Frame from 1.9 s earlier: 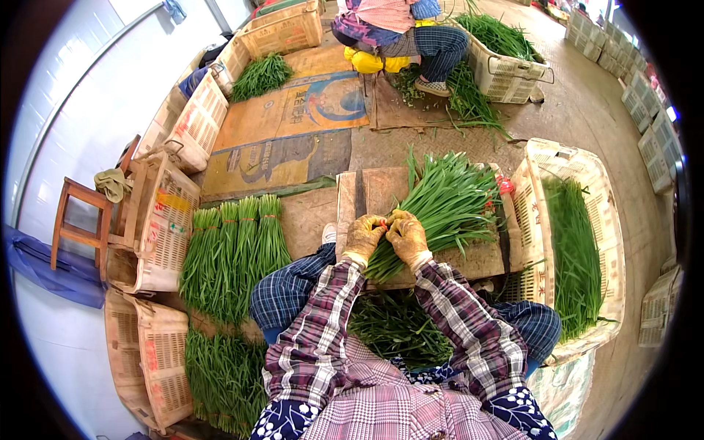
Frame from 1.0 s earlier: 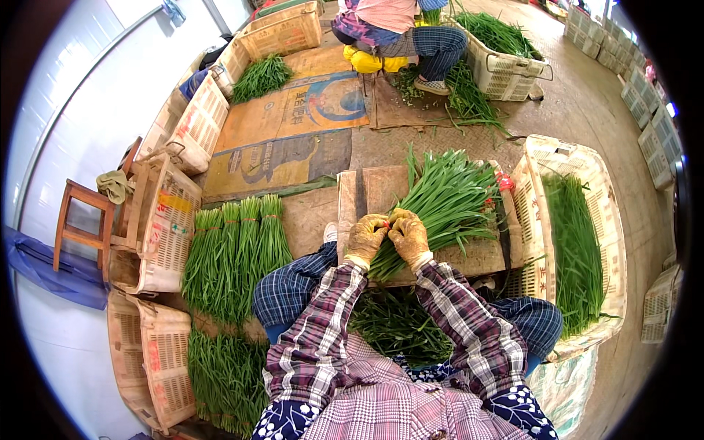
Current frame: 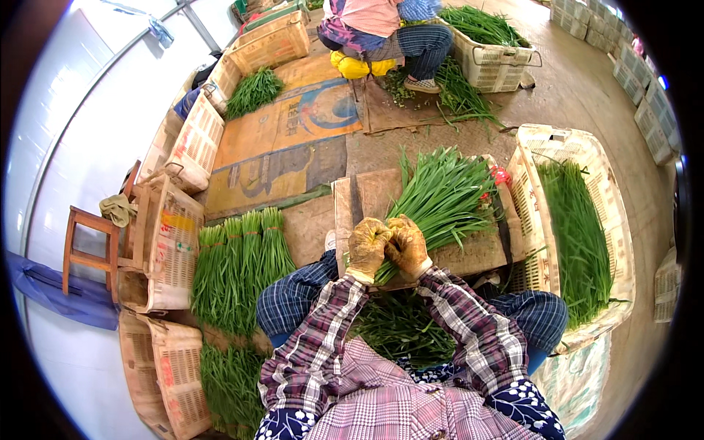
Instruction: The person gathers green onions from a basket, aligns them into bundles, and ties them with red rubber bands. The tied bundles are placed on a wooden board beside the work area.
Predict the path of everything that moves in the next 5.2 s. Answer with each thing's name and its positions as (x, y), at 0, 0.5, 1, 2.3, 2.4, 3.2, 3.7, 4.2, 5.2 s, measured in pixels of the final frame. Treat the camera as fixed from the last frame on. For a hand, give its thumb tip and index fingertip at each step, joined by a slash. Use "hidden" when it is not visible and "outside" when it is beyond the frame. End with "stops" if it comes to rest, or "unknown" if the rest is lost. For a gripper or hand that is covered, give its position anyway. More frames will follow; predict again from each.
green onion bundle with red tie: (429, 209) (425, 211) (438, 226) (405, 177) (411, 175) (386, 194) (374, 189) (451, 225) (450, 223)
left hand: (387, 232)/(386, 232) (393, 237)/(393, 235) (408, 230)/(385, 225) (446, 199)/(446, 190) (449, 200)/(448, 192) (444, 204)/(442, 200) (404, 200)/(405, 198) (388, 201)/(392, 220) (400, 254)/(387, 218)
right hand: (384, 243)/(386, 237) (392, 250)/(393, 240) (430, 266)/(426, 276) (408, 249)/(419, 223) (406, 256)/(417, 229) (406, 255)/(409, 242) (407, 253)/(406, 232) (390, 260)/(385, 261) (397, 284)/(401, 283)

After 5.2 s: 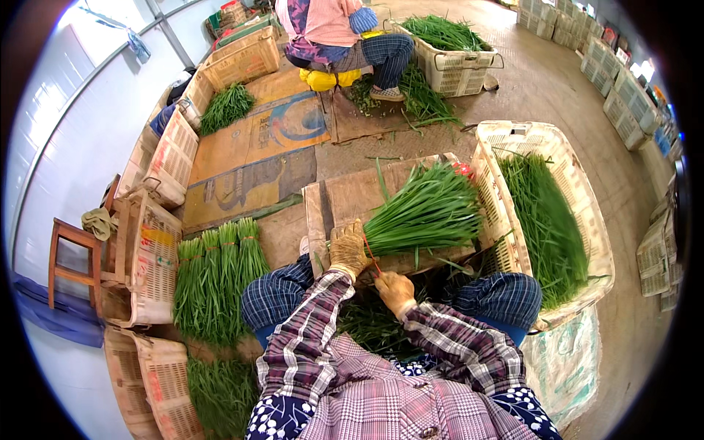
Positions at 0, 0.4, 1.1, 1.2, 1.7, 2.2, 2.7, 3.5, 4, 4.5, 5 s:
green onion bundle with red tie: (416, 218) (409, 217) (413, 221) (412, 218) (406, 203) (402, 201) (396, 207) (333, 230) (145, 236) (259, 272) (265, 253)
left hand: (371, 252)/(355, 218) (363, 241)/(356, 213) (378, 258)/(356, 218) (373, 256)/(355, 216) (355, 256)/(340, 210) (358, 252)/(342, 217) (345, 215)/(361, 230) (343, 217)/(341, 174) (124, 217)/(133, 210) (269, 261)/(251, 263) (280, 250)/(259, 250)
right hand: (370, 279)/(374, 278) (366, 257)/(367, 257) (375, 300)/(380, 293) (375, 297)/(372, 275) (369, 251)/(348, 207) (369, 250)/(348, 209) (379, 254)/(361, 201) (329, 183)/(334, 137) (330, 257)/(328, 242) (361, 259)/(357, 253) (361, 259)/(360, 256)

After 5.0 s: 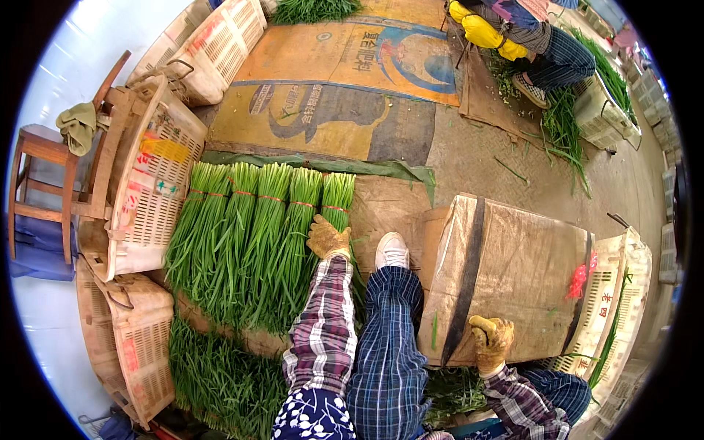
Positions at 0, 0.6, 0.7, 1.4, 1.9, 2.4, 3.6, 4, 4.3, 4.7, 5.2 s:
green onion bundle with red tie: (333, 242) (340, 240) (352, 245) stops
red tie strip: hidden hidden hidden (569, 277) (555, 291) (550, 347) (490, 283) (502, 282) stops
left hand: (346, 230)/(316, 219) (353, 276)/(352, 246) (346, 290)/(345, 259) (407, 266)/(408, 238) (524, 313)/(541, 290) (527, 366)/(521, 360) (443, 247)/(437, 282) (477, 277)/(460, 308) (513, 317)/(492, 338) (547, 336)/(533, 340) (605, 361)/(592, 361)
right hand: (476, 328)/(476, 322) (468, 329)/(467, 321) (465, 326)/(464, 318) (569, 294)/(571, 297) (546, 300)/(542, 303) (542, 365)/(547, 350) (524, 308)/(529, 293) (602, 342)/(607, 334) (582, 377)/(590, 378) stops

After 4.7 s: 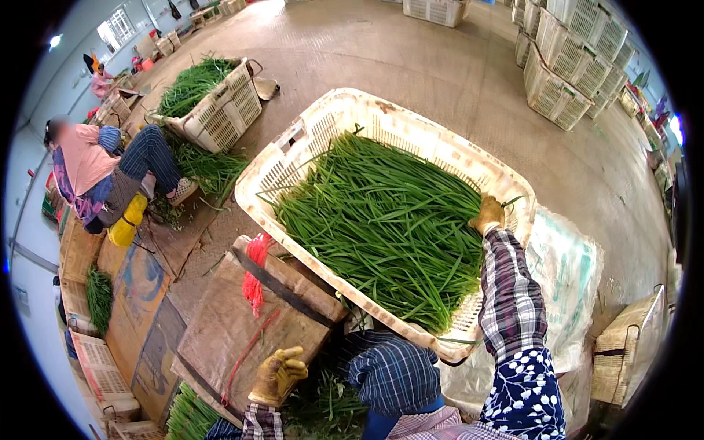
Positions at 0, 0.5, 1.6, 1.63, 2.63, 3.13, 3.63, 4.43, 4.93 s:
large bunch of loose green onions: (424, 189) (421, 195) (365, 227) (368, 226) (240, 269) (234, 372) (167, 344) (186, 414) outside
left hand: (276, 354)/(298, 351) (341, 293)/(363, 288) (389, 246)/(393, 250) (390, 245)/(393, 250) (280, 361)/(297, 316) (294, 438)/(286, 404) (229, 398)/(198, 374) (180, 437)/(170, 385) (145, 439)/(134, 418)
right hand: (471, 225)/(486, 197) (465, 226)/(480, 201) (396, 251)/(393, 264) (397, 252)/(394, 263) (384, 303)/(371, 270) (236, 393)/(225, 371) (218, 409)/(202, 380) (205, 424)/(184, 395) outside

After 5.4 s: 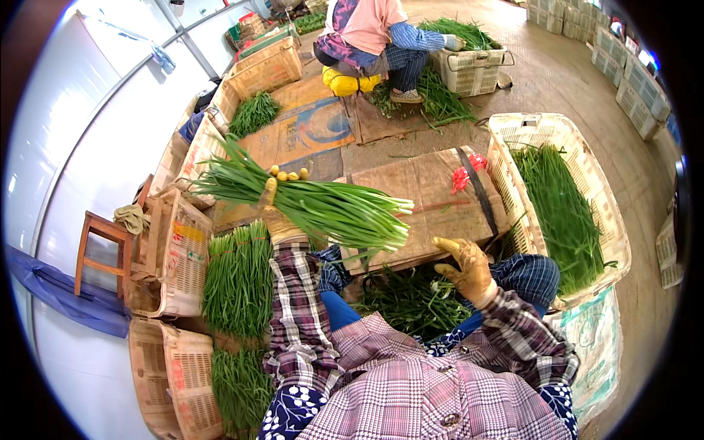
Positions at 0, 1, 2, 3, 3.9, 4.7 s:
large bunch of loose green onions: (313, 203) (345, 200) (320, 217) (317, 223) (355, 180) (421, 187)
left hand: (272, 179)/(278, 169) (304, 172)/(309, 172) (287, 194)/(291, 181) (281, 205)/(286, 187) (376, 199)/(376, 188) (427, 213)/(420, 202)
right hand: (439, 273)/(441, 244) (401, 257)/(398, 235) (407, 266)/(397, 244) (396, 266)/(398, 251) (437, 266)/(435, 235) (407, 177)/(407, 154)

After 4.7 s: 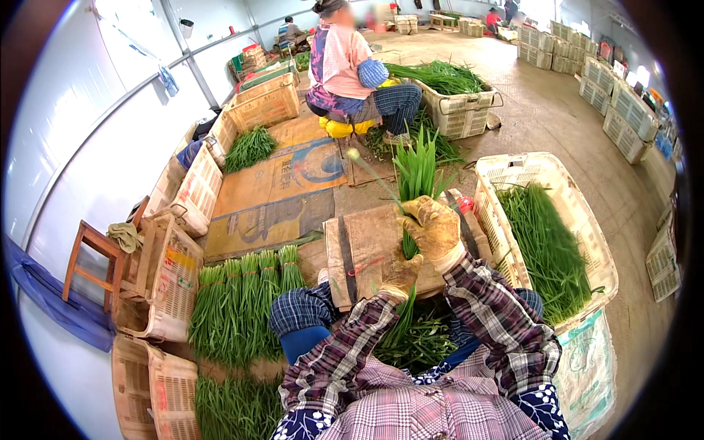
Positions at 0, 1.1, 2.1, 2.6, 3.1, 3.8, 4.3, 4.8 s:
large bunch of loose green onions: (415, 231) (401, 267) (394, 200) (411, 193) (397, 234) (406, 223) stops
left hand: (418, 255)/(412, 244) (398, 237)/(406, 240) (406, 230)/(398, 215) (414, 187)/(400, 183) (394, 229)/(370, 225) (413, 248)/(396, 223) (412, 256)/(400, 232) (416, 236)/(407, 222)
right hand: (403, 222)/(404, 202) (416, 292)/(405, 273) (404, 252)/(409, 227) (405, 222)/(408, 213) (398, 242)/(421, 225) (466, 254)/(468, 248) (559, 282)/(571, 291) (574, 289)/(572, 293)

